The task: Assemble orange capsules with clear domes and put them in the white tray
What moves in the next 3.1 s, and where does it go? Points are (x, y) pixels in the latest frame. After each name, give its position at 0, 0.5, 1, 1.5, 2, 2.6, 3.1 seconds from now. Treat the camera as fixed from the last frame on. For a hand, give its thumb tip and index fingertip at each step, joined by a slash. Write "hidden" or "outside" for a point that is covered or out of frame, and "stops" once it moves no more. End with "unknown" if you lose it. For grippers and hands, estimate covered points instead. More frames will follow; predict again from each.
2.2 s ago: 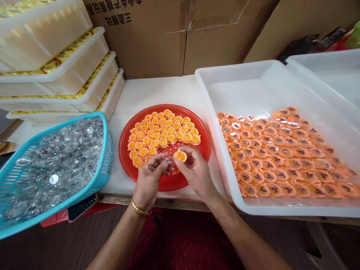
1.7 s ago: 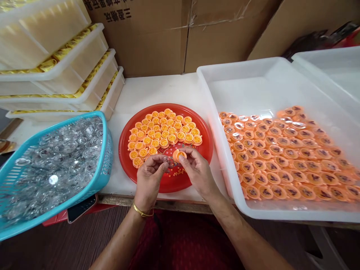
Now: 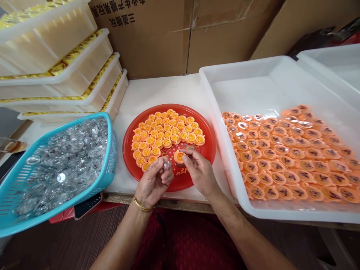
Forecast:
orange capsule: (179, 157) (184, 153) (186, 152) (184, 152) (186, 151) stops
clear plastic dome: (166, 164) (183, 153) (186, 151) (184, 151) (186, 150) stops
left hand: (165, 159)/(166, 163) (182, 153)/(179, 154) (183, 153)/(180, 158) (183, 155)/(179, 155) (186, 152)/(181, 155) (189, 152)/(183, 153) (190, 153)/(184, 154)
right hand: (183, 156)/(179, 151) (189, 152)/(185, 148) (189, 151)/(188, 148) (188, 151)/(186, 148) (185, 154)/(188, 149) (188, 152)/(188, 149) (191, 153)/(191, 148)

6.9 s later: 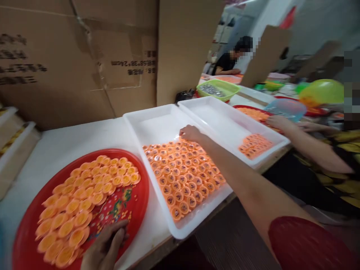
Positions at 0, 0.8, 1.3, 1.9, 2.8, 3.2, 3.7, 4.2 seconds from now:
orange capsule: (79, 237) (79, 237) (79, 235) (110, 222) (113, 216) (122, 203) (126, 202) (122, 211)
clear plastic dome: hidden hidden hidden (70, 246) (92, 244) hidden hidden hidden
left hand: (125, 224)/(128, 220) (53, 247)/(59, 242) (57, 240)/(57, 247) (68, 245)/(65, 244) (89, 237)/(94, 229) (115, 226)/(122, 218) (117, 226)/(121, 228) (113, 211)/(117, 210)
right hand: (182, 136)/(183, 135) (89, 244)/(87, 234) (74, 245)/(83, 230) (105, 227)/(111, 217) (108, 222)/(111, 210) (118, 209)/(122, 195) (121, 207)/(124, 194) (114, 217)/(114, 205)

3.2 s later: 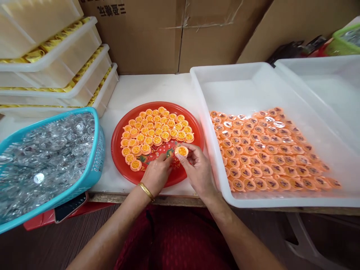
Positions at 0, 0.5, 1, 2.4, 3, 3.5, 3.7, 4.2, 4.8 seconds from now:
clear plastic dome: hidden hidden hidden (171, 154) (181, 152) (182, 150) (182, 148) hidden hidden
left hand: (169, 165)/(173, 162) (170, 166)/(173, 168) (176, 152)/(180, 153) (171, 158)/(169, 142) (179, 152)/(174, 150) (181, 149)/(176, 149) (181, 149)/(177, 152) (181, 157)/(189, 145) (183, 159)/(187, 148)
right hand: (179, 153)/(182, 144) (182, 153)/(184, 145) (175, 158)/(176, 150) (178, 158)/(179, 147) (178, 157)/(180, 146) (181, 157)/(181, 143) (182, 154)/(181, 143) (184, 152)/(182, 146) (186, 151)/(185, 149)

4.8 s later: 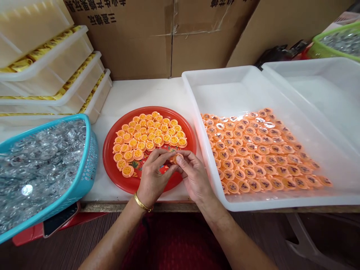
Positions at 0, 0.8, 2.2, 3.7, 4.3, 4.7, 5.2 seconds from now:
orange capsule: (174, 158) (164, 164) (161, 163) stops
left hand: (176, 163)/(178, 153) (170, 170)/(167, 159) (166, 170)/(163, 155) (167, 166)/(169, 155) (165, 167)/(165, 154) (164, 167)/(164, 154) (164, 168)/(167, 156)
right hand: (178, 156)/(177, 154) (169, 160)/(166, 156) (164, 157)/(162, 153) (163, 157)/(162, 157) (162, 159)/(161, 154) (160, 159)/(159, 154) (160, 161)/(159, 157)

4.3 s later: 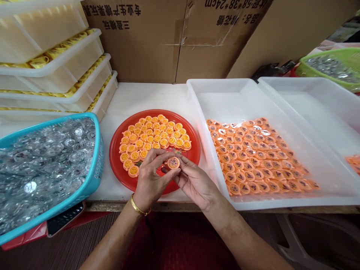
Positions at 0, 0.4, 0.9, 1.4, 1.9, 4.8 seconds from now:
left hand: (177, 166)/(177, 155) (177, 166)/(178, 154) (177, 168)/(179, 157) (174, 172)/(181, 158) (175, 169)/(182, 155) (65, 150)/(64, 135)

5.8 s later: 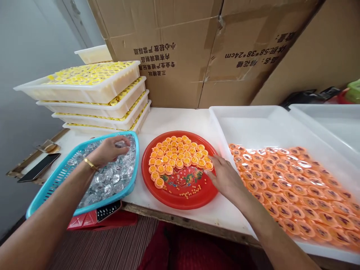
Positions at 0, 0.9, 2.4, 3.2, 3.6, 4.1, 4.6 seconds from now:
orange capsule: (209, 167) (210, 167) (189, 178) (196, 178) (196, 181) (196, 179) (198, 178)
clear plastic dome: hidden hidden (180, 178) (184, 176) (185, 179) (195, 178) (197, 178)
left hand: (132, 150)/(131, 147) (170, 152)/(174, 151) (186, 178)/(186, 174) (184, 174)/(183, 172) (183, 173)/(182, 173) (194, 174)/(190, 174) (196, 173)/(192, 174)
right hand: (207, 169)/(209, 156) (213, 173)/(212, 161) (196, 183)/(191, 171) (203, 182)/(198, 173) (204, 183)/(198, 177) (202, 182)/(198, 176) (201, 182)/(199, 172)

